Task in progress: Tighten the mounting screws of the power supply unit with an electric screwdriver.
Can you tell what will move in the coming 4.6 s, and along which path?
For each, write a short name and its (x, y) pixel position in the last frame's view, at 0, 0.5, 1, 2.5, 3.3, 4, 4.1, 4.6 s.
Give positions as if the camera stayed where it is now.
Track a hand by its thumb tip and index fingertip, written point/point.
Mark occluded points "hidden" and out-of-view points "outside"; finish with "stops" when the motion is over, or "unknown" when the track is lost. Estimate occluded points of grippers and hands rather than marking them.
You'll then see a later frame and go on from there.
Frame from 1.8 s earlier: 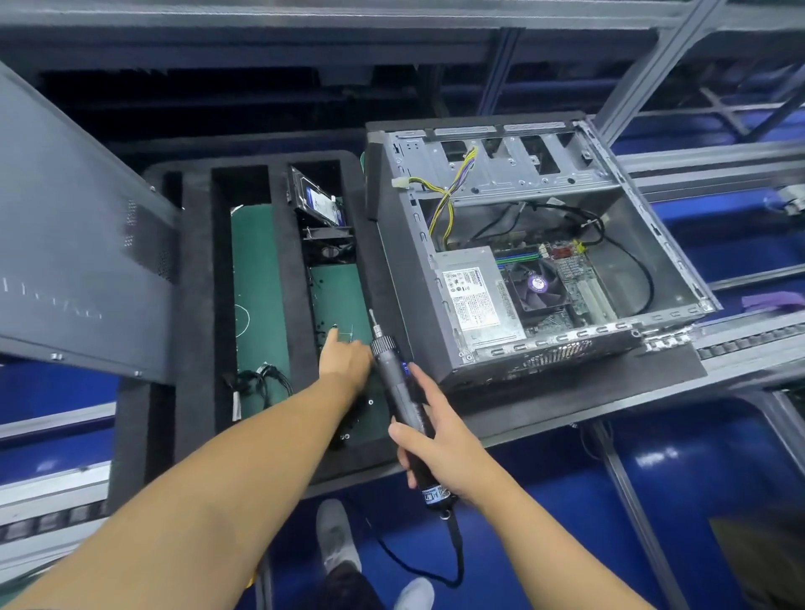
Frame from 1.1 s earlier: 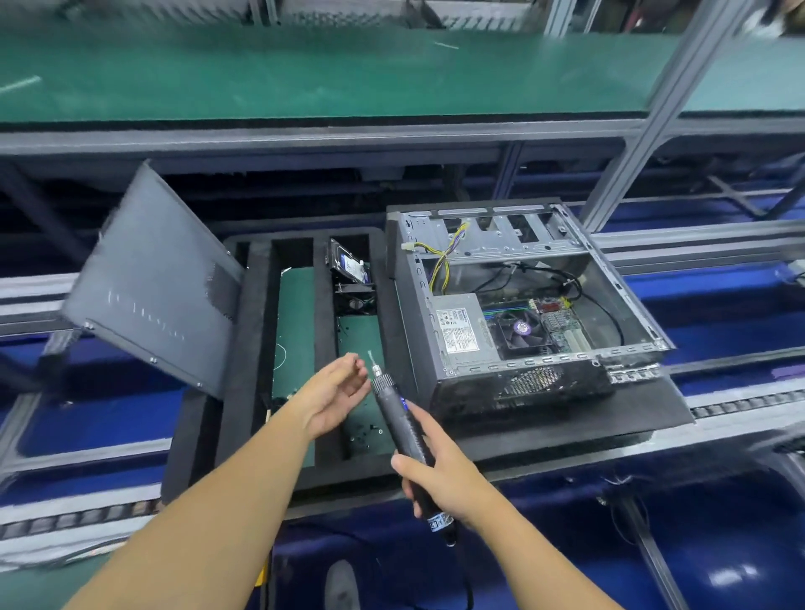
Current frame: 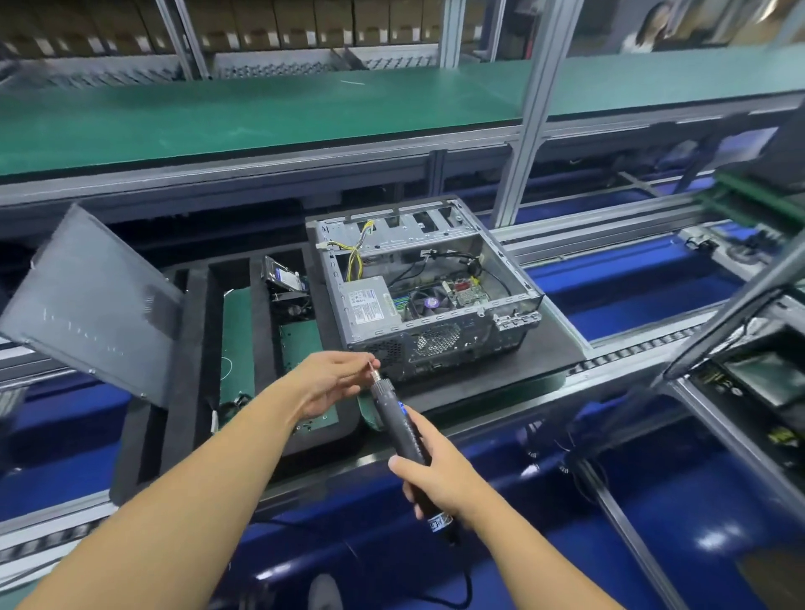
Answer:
black electric screwdriver: (410, 450) (458, 453) (451, 469) (433, 486) (432, 484) (429, 483) (430, 484) (412, 498)
small screw: (371, 365) (429, 366) (422, 385) (403, 405) (404, 402) hidden hidden hidden
left hand: (367, 358)/(375, 362) (408, 287)/(386, 284) (401, 303)/(371, 278) (398, 321)/(377, 299) (400, 325)/(390, 310) (399, 322)/(391, 307) (399, 317)/(392, 302) (294, 356)/(305, 351)
right hand: (388, 462)/(393, 403) (441, 465)/(444, 415) (434, 479)/(440, 429) (417, 503)/(427, 444) (415, 496)/(426, 440) (414, 497)/(425, 441) (415, 499)/(425, 441) (396, 520)/(399, 454)

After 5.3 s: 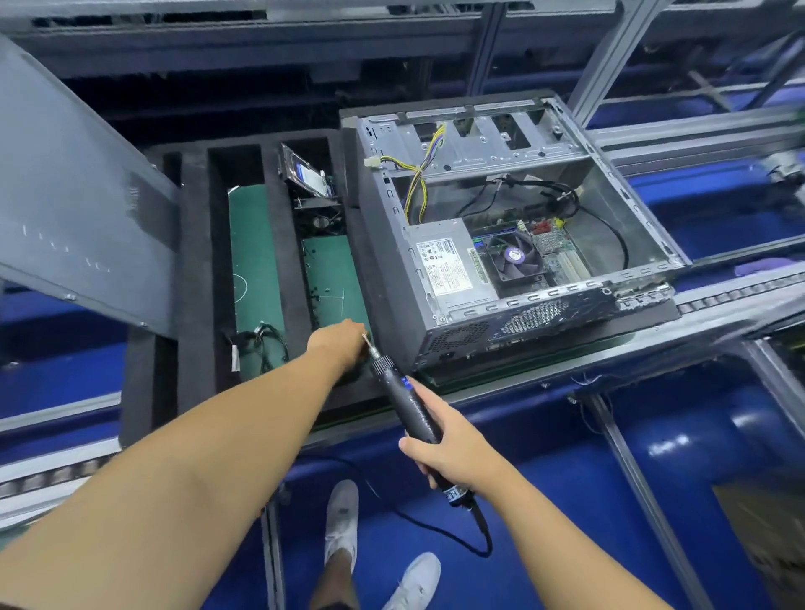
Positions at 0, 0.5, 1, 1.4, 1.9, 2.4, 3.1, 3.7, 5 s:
black electric screwdriver: (416, 421) (419, 413) (432, 422) (427, 431) (456, 454) (462, 465) (462, 472) (485, 494) (466, 473)
small screw: hidden hidden hidden (359, 332) (369, 342) (375, 351) (400, 362) (449, 387) (435, 374)
left hand: (347, 350)/(357, 348) (348, 348)/(359, 346) (367, 328)/(366, 331) (354, 336)/(362, 325) (366, 340)/(375, 339) (374, 342)/(381, 349) (407, 353)/(405, 368) (414, 372)/(404, 387) (451, 244)/(424, 226)
right hand: (402, 442)/(401, 376) (402, 430)/(406, 366) (413, 439)/(417, 375) (410, 456)/(406, 373) (434, 473)/(437, 392) (441, 485)/(446, 396) (441, 497)/(449, 404) (461, 515)/(476, 434) (441, 489)/(466, 416)

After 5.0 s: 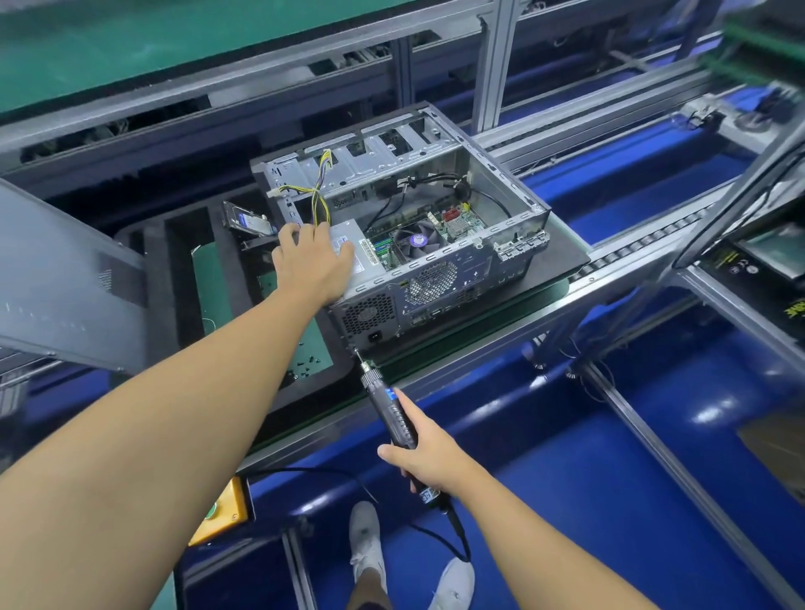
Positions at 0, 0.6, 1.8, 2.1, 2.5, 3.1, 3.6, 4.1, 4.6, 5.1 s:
black electric screwdriver: (399, 429) (397, 427) (370, 424) (361, 407) (346, 392) (345, 394) (353, 412) (363, 424) (371, 421) (370, 419)
small screw: hidden hidden hidden hidden hidden (305, 318) (298, 329) (310, 336) stops
left hand: (344, 240)/(326, 232) (345, 240)/(326, 230) (294, 355)/(303, 355) (296, 354)/(311, 355) (306, 322)/(310, 330) (309, 315)/(316, 315) (302, 323)/(314, 324) (311, 333)/(320, 329) (318, 330)/(326, 327) (311, 325)/(324, 328)
right hand: (379, 447)/(391, 380) (377, 442)/(388, 382) (357, 445)/(350, 385) (346, 426)/(344, 369) (334, 411)/(332, 354) (326, 414)/(329, 350) (332, 440)/(331, 366) (339, 447)/(337, 373) (349, 447)/(347, 373) (349, 445)/(347, 370)

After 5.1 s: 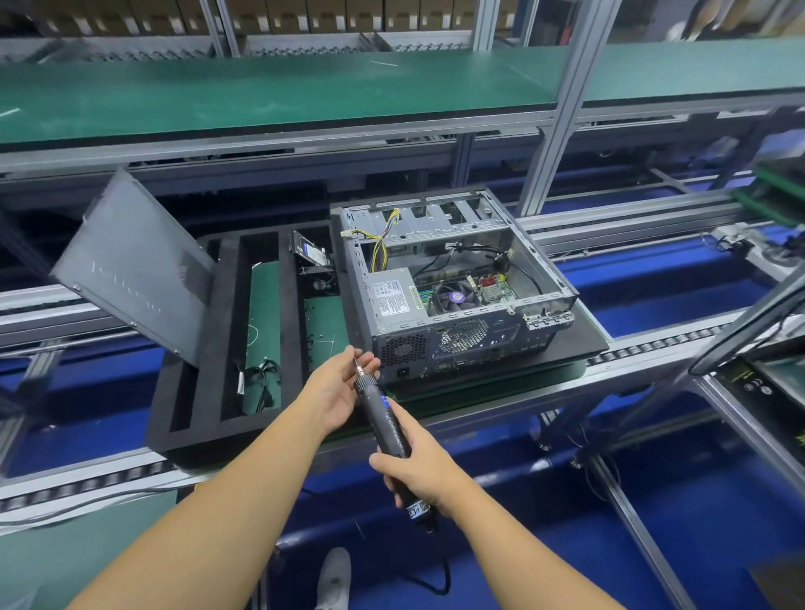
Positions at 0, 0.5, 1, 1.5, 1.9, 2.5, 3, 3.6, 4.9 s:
black electric screwdriver: (391, 443) (394, 436) (420, 440) (424, 438) (423, 435) (423, 435) (424, 433) (422, 430) (433, 435)
small screw: (355, 356) (358, 345) (383, 343) (388, 342) (389, 339) (388, 339) (389, 339) (389, 339) hidden
left hand: (354, 349)/(364, 354) (327, 311)/(334, 328) (381, 292)/(369, 271) (381, 291)/(382, 270) (380, 292)/(382, 270) (380, 290)/(382, 269) (380, 291)/(382, 269) (379, 291)/(383, 270) (388, 339)/(399, 297)
right hand: (369, 460)/(379, 394) (375, 455)/(386, 389) (398, 459)/(409, 393) (401, 455)/(414, 391) (401, 449)/(415, 387) (399, 439)/(406, 392) (399, 435)/(404, 395) (396, 433)/(402, 391) (410, 440)/(416, 393)

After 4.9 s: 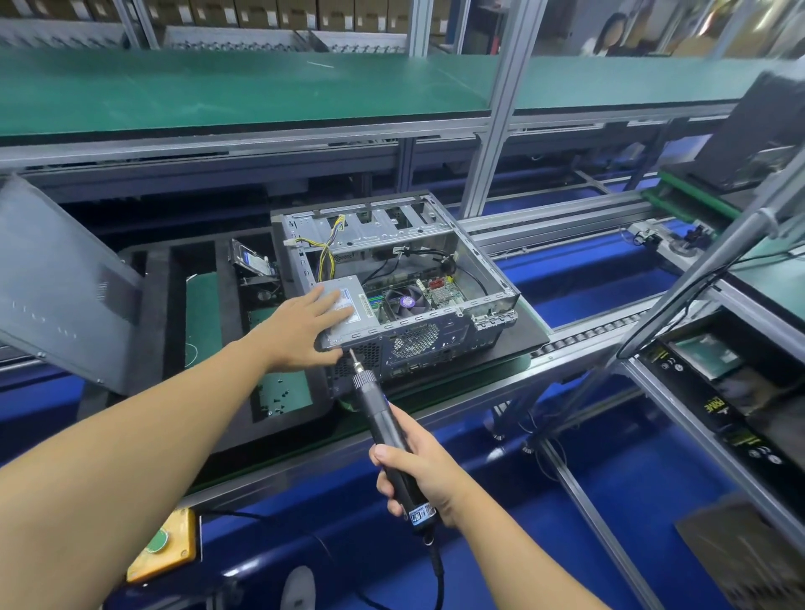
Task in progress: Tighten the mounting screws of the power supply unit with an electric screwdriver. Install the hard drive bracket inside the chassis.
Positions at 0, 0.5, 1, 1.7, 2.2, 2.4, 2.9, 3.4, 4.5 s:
black electric screwdriver: (391, 444) (397, 438) (394, 433) (251, 388) (102, 469) (27, 545) outside outside hidden
left hand: (340, 349)/(349, 306) (344, 352)/(351, 308) (340, 343)/(351, 308) (214, 345)/(243, 358) (89, 422)/(131, 414) outside/(47, 489) outside outside (347, 264)/(349, 260)
right hand: (368, 452)/(371, 402) (373, 447)/(379, 394) (369, 446)/(376, 390) (227, 394)/(237, 387) (84, 473)/(82, 464) outside outside outside (358, 250)/(356, 258)

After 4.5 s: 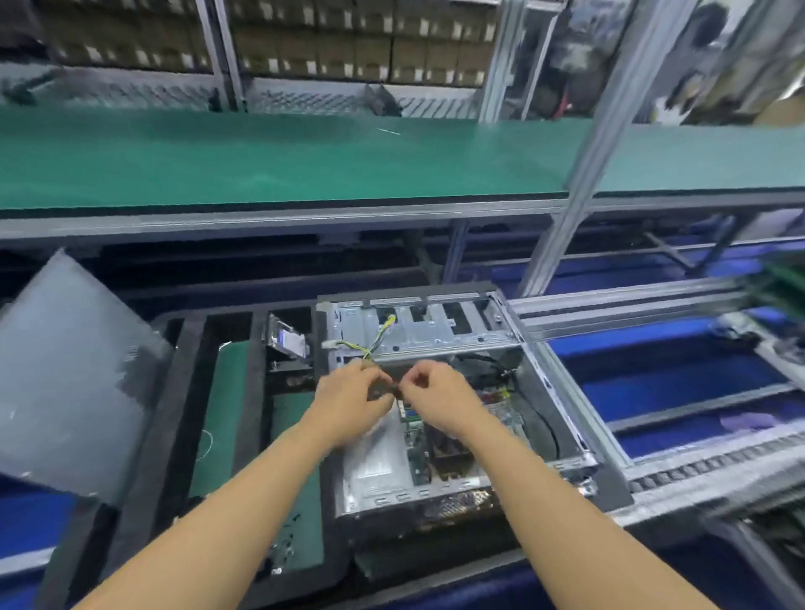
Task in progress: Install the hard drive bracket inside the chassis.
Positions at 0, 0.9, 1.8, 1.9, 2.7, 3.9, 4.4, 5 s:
hard drive in bracket: (288, 340) (288, 340) (288, 339) (287, 338) (262, 310) (450, 361) (478, 399) (489, 398)
left hand: (389, 393)/(392, 385) (344, 346)/(348, 348) (276, 339)/(269, 349) (272, 342)/(264, 349) (247, 315)/(240, 314) (442, 342)/(445, 348) (470, 380)/(470, 382) (477, 366)/(482, 371)
right hand: (404, 382)/(401, 391) (356, 339)/(350, 339) (277, 351)/(284, 343) (277, 353)/(287, 344) (261, 303)/(258, 316) (485, 369)/(465, 366) (504, 405)/(500, 401) (501, 404)/(504, 409)

